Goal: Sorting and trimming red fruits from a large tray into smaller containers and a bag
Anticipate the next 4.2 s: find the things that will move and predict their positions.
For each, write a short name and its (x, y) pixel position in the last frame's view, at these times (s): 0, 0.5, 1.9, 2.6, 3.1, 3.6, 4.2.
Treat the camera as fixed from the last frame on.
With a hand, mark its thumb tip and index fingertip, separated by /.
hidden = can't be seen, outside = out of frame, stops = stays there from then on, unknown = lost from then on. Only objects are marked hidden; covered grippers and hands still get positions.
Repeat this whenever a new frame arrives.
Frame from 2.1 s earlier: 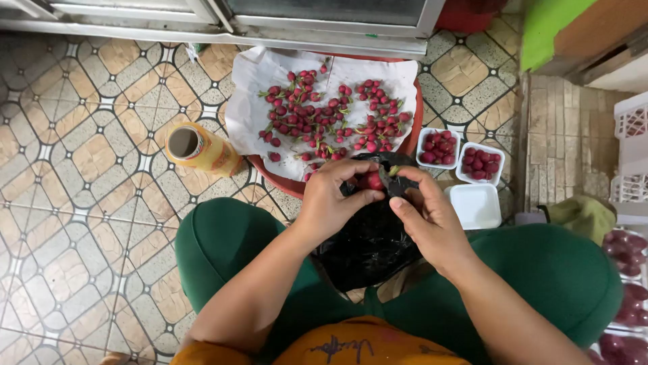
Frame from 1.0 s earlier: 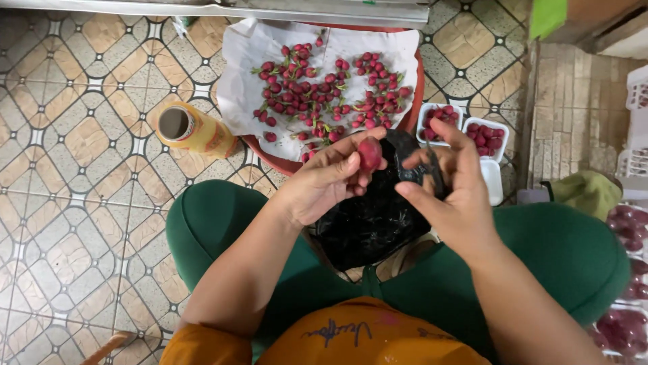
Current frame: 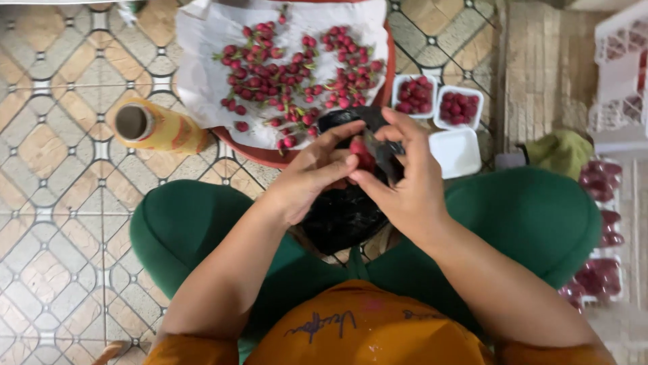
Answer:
black-handled knife: (383, 157) (594, 37) (438, 117) (473, 101) (486, 119) (497, 103) (471, 121)
red radish: (360, 154) (534, 37) hidden hidden hidden hidden hidden
white foam tray of radishes: (459, 107) (459, 107) (459, 107) (455, 107) (459, 115) (459, 101) (455, 87)
left hand: (355, 158)/(359, 125) (350, 163)/(352, 126) (354, 126)/(355, 115) (353, 129)/(354, 116) (352, 131)/(353, 121) stops
right hand: (358, 171)/(395, 111) (541, 40)/(543, 28) (439, 124)/(439, 103) (470, 104)/(469, 87) (475, 133)/(479, 131) (486, 117)/(489, 106) (463, 138)/(463, 128)

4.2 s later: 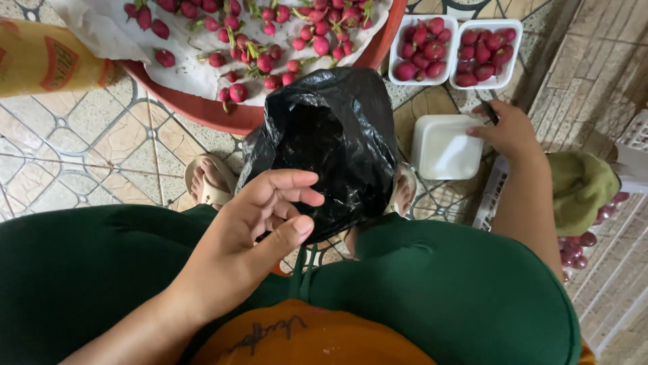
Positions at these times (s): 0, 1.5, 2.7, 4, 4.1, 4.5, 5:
black-handled knife: (488, 111) (459, 114) (529, 102) (518, 106) (518, 106) (506, 113) (510, 110)
left hand: (305, 222)/(316, 183) (305, 231)/(315, 195) outside outside outside outside outside
right hand: (470, 132)/(475, 115) (481, 95)/(490, 88) (518, 87)/(542, 81) (506, 90)/(529, 80) (507, 90)/(529, 77) (500, 91)/(523, 76) (500, 92)/(520, 77)

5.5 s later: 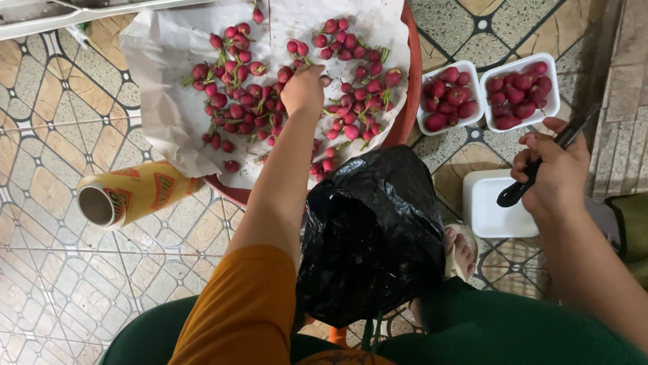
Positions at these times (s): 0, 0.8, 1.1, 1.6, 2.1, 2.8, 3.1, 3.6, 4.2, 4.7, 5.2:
black-handled knife: (549, 156) (617, 159) outside outside outside outside outside outside outside outside outside
red radish: hidden (304, 145) (321, 331) outside outside outside outside outside outside outside outside
left hand: (316, 84)/(323, 68) (327, 153)/(329, 133) (329, 357)/(322, 313) outside/(315, 360) outside/(293, 361) outside outside outside outside outside outside
right hand: (531, 143)/(549, 125) (587, 142)/(616, 117) outside outside outside outside outside outside outside outside outside

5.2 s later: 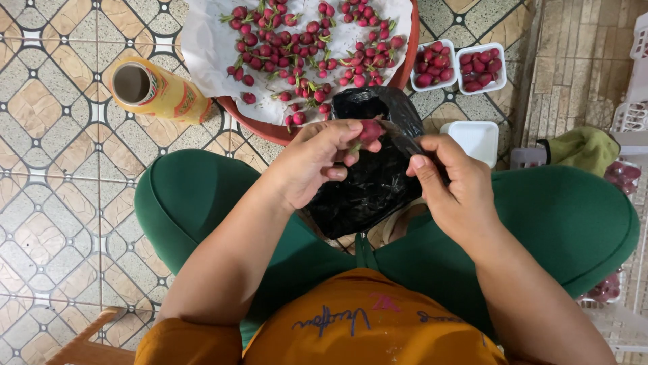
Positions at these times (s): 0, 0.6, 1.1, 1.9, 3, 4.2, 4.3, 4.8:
black-handled knife: (409, 145) (407, 146) (418, 141) (410, 149) (434, 143) (416, 140) (410, 141) (400, 147)
red radish: (370, 131) (369, 133) (368, 137) (372, 149) (375, 155) (362, 120) stops
left hand: (359, 126)/(377, 129) (357, 125)/(374, 141) (359, 137)/(380, 124) (371, 153)/(387, 124) (373, 165)/(393, 126) (369, 129)/(364, 106) (372, 130)/(365, 103) (380, 127)/(370, 105)
right hand: (422, 155)/(412, 154) (418, 156)/(410, 151) (428, 152)/(419, 156) (421, 158)/(414, 152) (441, 149)/(436, 144) (423, 152)/(424, 135) (418, 154)/(419, 137) (407, 157)/(408, 141)

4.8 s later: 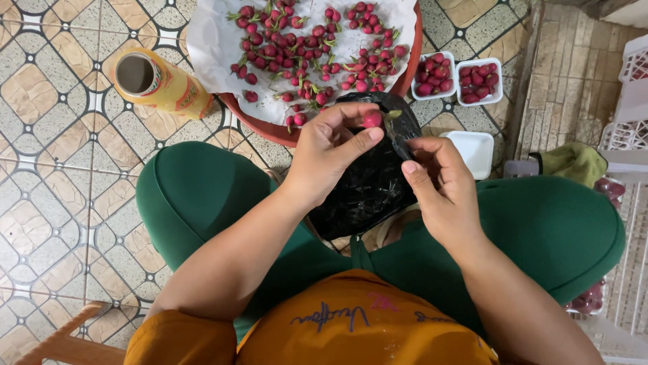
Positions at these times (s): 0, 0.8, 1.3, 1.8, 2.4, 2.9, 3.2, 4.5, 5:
black-handled knife: (403, 150) (395, 154) (399, 153) (449, 160) (647, 85) (518, 78) (488, 80) hidden hidden
red radish: (372, 120) (371, 124) (381, 137) (396, 154) (562, 86) (500, 88) hidden hidden hidden
left hand: (386, 128)/(378, 107) (379, 131)/(375, 111) (384, 133)/(389, 126) (391, 167)/(393, 108) (382, 160)/(349, 87) (361, 126)/(356, 100) (383, 134)/(384, 117) (301, 39)/(307, 31) (318, 32)/(309, 37)
right hand: (409, 160)/(410, 145) (401, 167)/(397, 156) (405, 165)/(399, 155) (412, 168)/(439, 130) (571, 94)/(638, 42) (497, 89)/(516, 72) (478, 90)/(490, 74) unknown

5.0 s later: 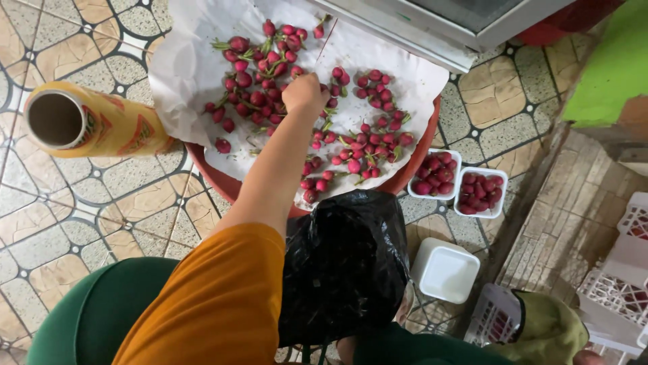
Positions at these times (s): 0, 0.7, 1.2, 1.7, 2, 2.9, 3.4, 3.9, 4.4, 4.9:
large red radish: hidden (390, 220) outside outside outside outside outside outside outside outside
left hand: (327, 91)/(315, 92) (372, 222)/(395, 220) outside/(398, 348) outside outside outside/(377, 359) outside outside outside outside

